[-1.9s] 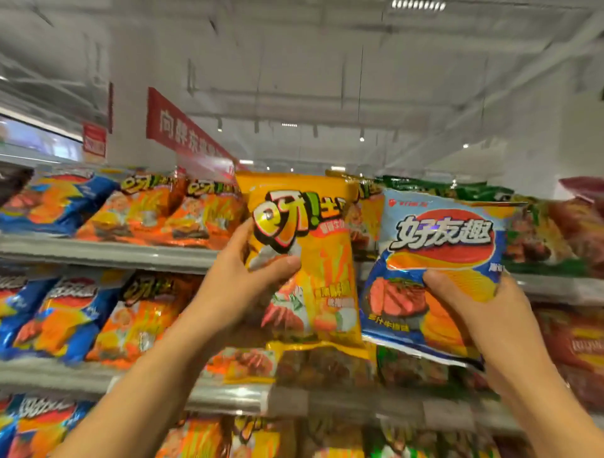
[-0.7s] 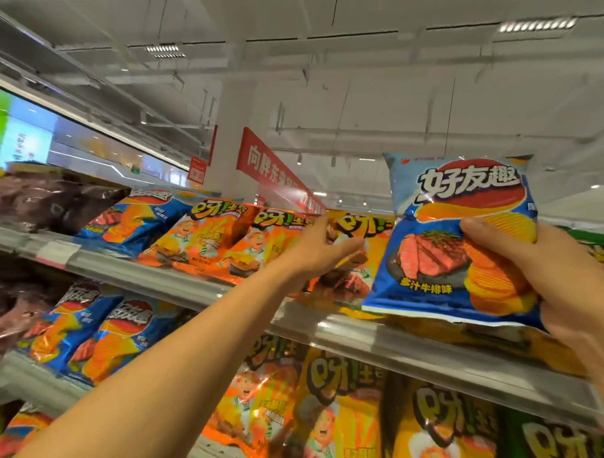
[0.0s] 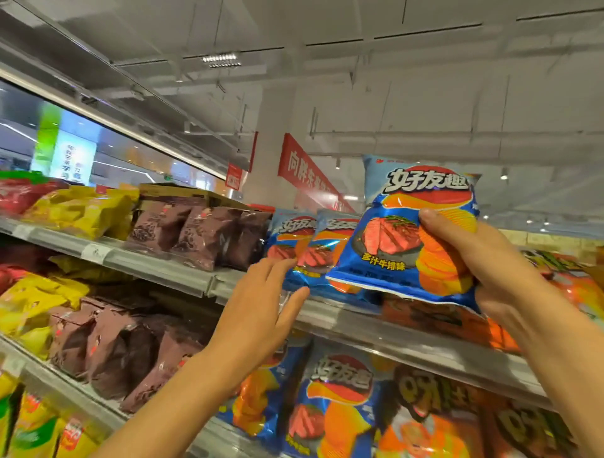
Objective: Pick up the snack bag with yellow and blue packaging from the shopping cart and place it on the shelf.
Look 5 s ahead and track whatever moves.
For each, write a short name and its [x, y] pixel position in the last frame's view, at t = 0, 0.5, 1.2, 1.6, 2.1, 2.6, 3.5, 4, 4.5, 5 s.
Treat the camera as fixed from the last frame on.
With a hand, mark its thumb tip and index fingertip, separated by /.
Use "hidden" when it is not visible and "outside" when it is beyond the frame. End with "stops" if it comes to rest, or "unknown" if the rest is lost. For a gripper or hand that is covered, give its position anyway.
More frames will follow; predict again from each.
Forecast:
blue steak-flavor chip bag: [413, 234] [315, 196] [296, 242] [290, 244] [279, 247] stops
left hand: [305, 289]/[297, 260] [265, 275]/[265, 279] [256, 284]/[264, 275] [257, 289]/[266, 274] [268, 278]/[280, 260] [278, 291]/[289, 267] [318, 330]/[327, 310] [334, 323]/[336, 304] [355, 332]/[368, 296] [278, 274]/[292, 246]
right hand: [424, 210]/[416, 216] [312, 179]/[318, 183] [289, 232]/[301, 235] [287, 237]/[298, 228] [288, 215]/[303, 197] [270, 232]/[286, 214] [328, 242]/[352, 218] [351, 223]/[357, 213] [352, 229]/[364, 217] [292, 224]/[295, 211]

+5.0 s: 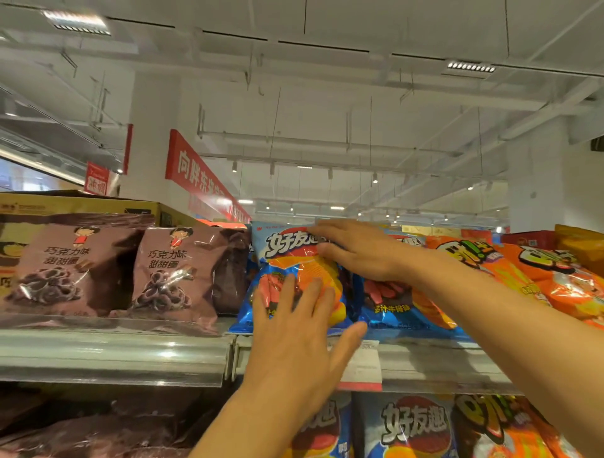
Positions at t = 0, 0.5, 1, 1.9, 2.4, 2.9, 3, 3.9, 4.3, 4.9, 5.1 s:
left hand: [364, 321]/[337, 274] [404, 332]/[371, 301] outside/[537, 330] [578, 312]/[497, 255] outside outside outside outside outside outside outside
right hand: [317, 244]/[306, 225] [374, 224]/[367, 210] [519, 270]/[495, 245] outside outside outside outside outside outside outside outside

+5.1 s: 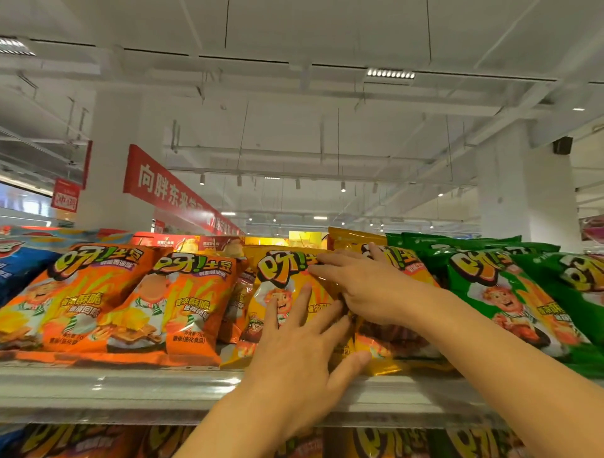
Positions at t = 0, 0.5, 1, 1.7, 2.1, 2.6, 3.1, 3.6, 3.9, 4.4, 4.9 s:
green potato-stick snack bag: [578, 295] [578, 295] [578, 295] [578, 295] outside outside [595, 316] [594, 310] [585, 312] [579, 300] [579, 300]
left hand: [367, 349]/[354, 304] [398, 379]/[381, 313] [439, 375]/[406, 344] [597, 338]/[537, 278] outside outside outside outside outside outside outside
right hand: [340, 289]/[306, 259] [394, 292]/[374, 260] [456, 378]/[440, 314] outside/[603, 291] outside/[585, 256] [525, 256]/[518, 259] [522, 255]/[526, 255] [565, 253]/[557, 258] [560, 254]/[551, 253] outside outside

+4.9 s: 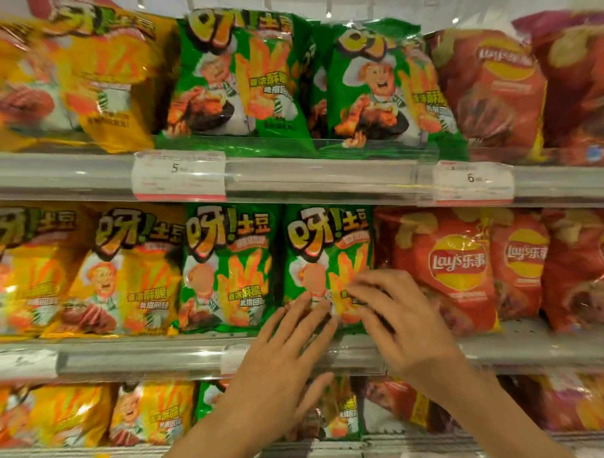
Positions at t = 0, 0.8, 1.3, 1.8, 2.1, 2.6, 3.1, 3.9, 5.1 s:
left hand: [329, 373]/[326, 320] [212, 351]/[211, 305] [94, 357]/[101, 313] [60, 376]/[73, 321] [19, 389]/[33, 332] outside outside outside outside
right hand: [361, 306]/[349, 288] [226, 320]/[220, 298] [95, 336]/[97, 294] [73, 314]/[89, 288] outside outside outside outside outside

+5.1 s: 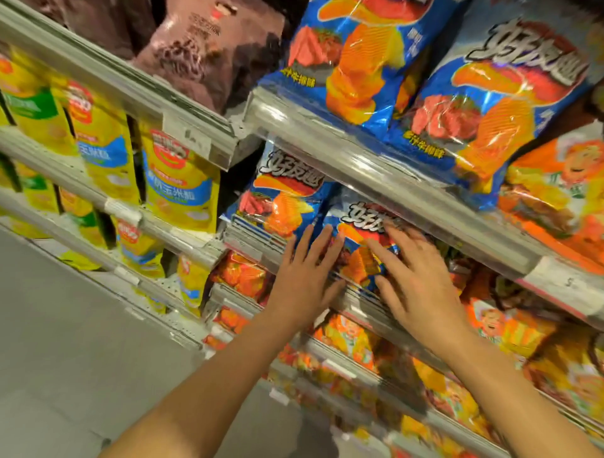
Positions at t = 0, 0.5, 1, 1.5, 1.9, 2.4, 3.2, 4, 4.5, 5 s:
left hand: [342, 275]/[336, 234] [309, 247]/[295, 210] [323, 286]/[310, 243] [399, 333]/[406, 295] [425, 353]/[416, 299] [526, 403]/[530, 346] outside outside [471, 457]/[456, 413] [467, 454]/[459, 415]
right hand: [380, 279]/[376, 240] [374, 272]/[376, 226] [382, 275]/[388, 232] [451, 345]/[461, 304] [484, 386]/[495, 339] [547, 420]/[544, 383] outside outside outside outside

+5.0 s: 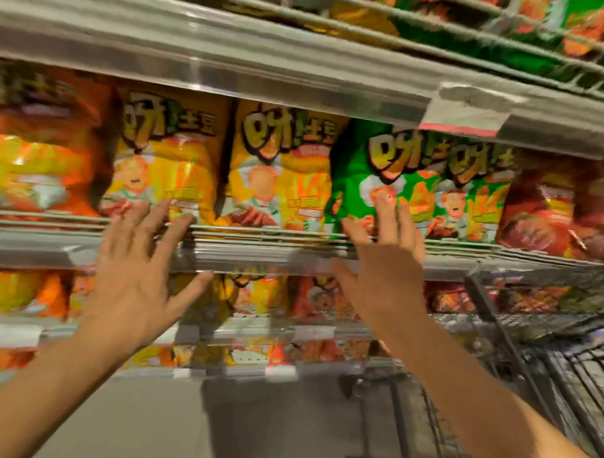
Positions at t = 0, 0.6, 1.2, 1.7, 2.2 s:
left hand: [206, 270]/[183, 219] [201, 277]/[187, 217] [26, 263]/[3, 198] outside outside
right hand: [332, 255]/[346, 219] [250, 232]/[264, 176] [96, 232]/[88, 189] [15, 227]/[25, 177] [23, 242]/[93, 190]

